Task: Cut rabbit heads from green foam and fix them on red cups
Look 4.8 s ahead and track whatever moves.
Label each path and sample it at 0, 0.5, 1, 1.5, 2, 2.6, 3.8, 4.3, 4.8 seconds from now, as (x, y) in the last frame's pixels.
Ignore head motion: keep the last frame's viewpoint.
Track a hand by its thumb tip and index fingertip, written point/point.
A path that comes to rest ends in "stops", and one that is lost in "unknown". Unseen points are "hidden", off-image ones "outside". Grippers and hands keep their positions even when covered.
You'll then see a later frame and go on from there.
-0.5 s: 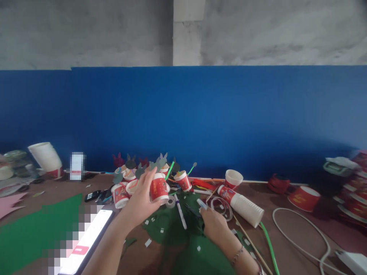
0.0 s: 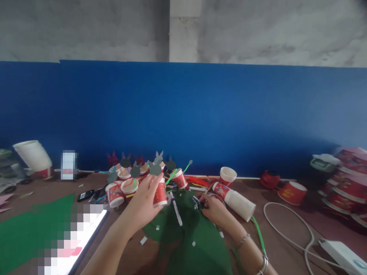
red paper cup with green rabbit head: (159, 192) (154, 190) (150, 186) (158, 192) (166, 208) (164, 206) (161, 210) stops
black scissors: (198, 205) (198, 219) (195, 222) (194, 207) (194, 210) (197, 206) (190, 214) stops
left hand: (161, 200)/(163, 173) (157, 196)/(158, 172) (153, 191)/(152, 168) (160, 201)/(162, 175) (166, 220)/(176, 195) (168, 217)/(172, 191) outside/(213, 266) outside/(209, 261) outside/(201, 245)
right hand: (207, 212)/(200, 203) (205, 220)/(197, 212) (202, 221)/(198, 223) (202, 221)/(195, 203) (203, 217)/(194, 207) (202, 209)/(197, 194) (202, 206)/(198, 204) (200, 211)/(198, 211) (209, 229)/(207, 218)

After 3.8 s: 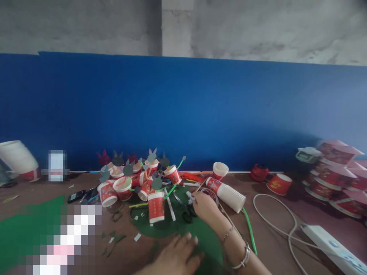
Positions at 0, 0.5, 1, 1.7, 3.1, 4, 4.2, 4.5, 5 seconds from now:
round dark green foam sheet: (200, 238) (197, 238) (198, 238) (192, 227) (191, 228) (184, 231) stops
white marker pen: (170, 205) (170, 205) (170, 205) (170, 205) (170, 205) (170, 205) (163, 209) hidden hidden
left hand: (191, 273)/(205, 256) (189, 274)/(201, 252) (189, 272)/(194, 238) (183, 250)/(190, 236) (185, 256)/(193, 241) (129, 254)/(146, 243) (150, 252)/(155, 229) (157, 246)/(159, 225) (156, 253)/(160, 230)
right hand: (195, 201)/(191, 199) (193, 205)/(191, 206) (201, 222)/(200, 212) (196, 200)/(195, 197) (172, 188)/(171, 191) (163, 244)/(163, 231) (170, 216)/(166, 218) (170, 203)/(168, 200) unknown

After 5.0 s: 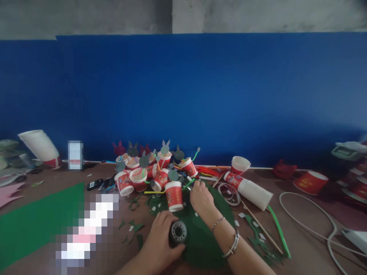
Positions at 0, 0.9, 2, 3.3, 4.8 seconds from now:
white marker pen: hidden hidden (201, 193) (193, 218) (191, 217)
left hand: (176, 245)/(179, 223) (179, 246)/(180, 227) (177, 247)/(180, 225) (176, 245)/(178, 226) (174, 251)/(177, 231)

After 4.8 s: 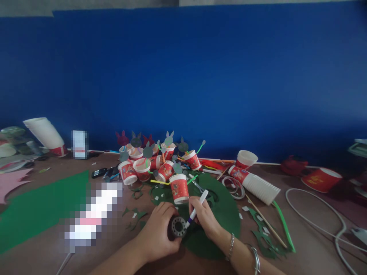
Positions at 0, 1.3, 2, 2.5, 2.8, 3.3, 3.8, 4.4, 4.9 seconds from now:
white marker pen: (197, 209) (198, 216) (192, 217) (181, 207) (177, 210) (180, 232) (192, 216) (204, 209) (204, 209)
small tape roll with gray core: (178, 226) (177, 226) (177, 226) (177, 227) (178, 229) (171, 223) (176, 227) (177, 226) (183, 236)
left hand: (176, 239)/(180, 220) (173, 239)/(179, 221) (174, 240)/(177, 222) (175, 244)/(178, 218) (176, 246)/(177, 218) (178, 244)/(177, 219) (179, 244)/(178, 218) (178, 246)/(179, 219) (185, 257)/(185, 228)
right hand: (191, 201)/(193, 213) (185, 208)/(193, 219) (179, 211)/(186, 221) (175, 210)/(179, 215) (174, 213)/(176, 218) (174, 226)/(175, 229) (180, 212)/(186, 221) (196, 201)/(201, 211) (196, 201)/(201, 211)

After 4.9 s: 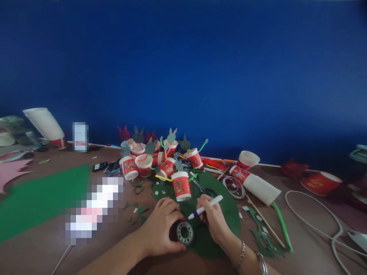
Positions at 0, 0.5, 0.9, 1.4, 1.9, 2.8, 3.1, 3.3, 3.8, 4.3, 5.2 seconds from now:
white marker pen: (205, 207) (205, 207) (202, 212) (204, 221) (200, 222) (189, 246) (203, 234) (201, 221) (206, 207) (205, 205) (204, 204)
small tape roll with gray core: (184, 232) (185, 232) (185, 233) (185, 233) (185, 233) (177, 229) (183, 232) (185, 233) (180, 224) (170, 204) (162, 196)
left hand: (186, 252)/(186, 224) (187, 253)/(185, 225) (185, 253)/(187, 225) (184, 253)/(186, 227) (185, 255)/(184, 227) (184, 250)/(185, 225) (186, 251)/(186, 224) (186, 252)/(186, 224) (179, 235)/(182, 217) (169, 209)/(170, 201) (161, 201)/(160, 189)
right hand: (197, 199)/(202, 209) (197, 199)/(202, 209) (194, 204)/(200, 213) (192, 213)/(201, 224) (188, 217)/(195, 226) (181, 236)/(183, 239) (188, 226)/(193, 235) (188, 218)/(194, 227) (198, 200)/(202, 210) (199, 196)/(201, 207) (199, 197)/(199, 204)

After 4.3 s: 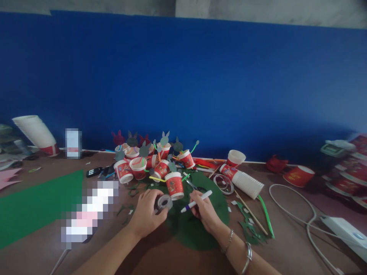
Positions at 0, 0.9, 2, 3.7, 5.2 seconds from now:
white marker pen: (197, 202) (196, 201) (190, 160) (204, 179) (196, 173)
small tape roll with gray core: (164, 203) (157, 196) hidden (154, 196) (154, 196)
left hand: (163, 208)/(164, 201) (156, 201)/(155, 190) (165, 204)/(169, 203) (178, 173)/(177, 192) (177, 231)/(175, 206)
right hand: (190, 193)/(193, 204) (190, 194)/(191, 202) (186, 171)/(181, 170) (201, 170)/(194, 181) (206, 196)/(200, 188)

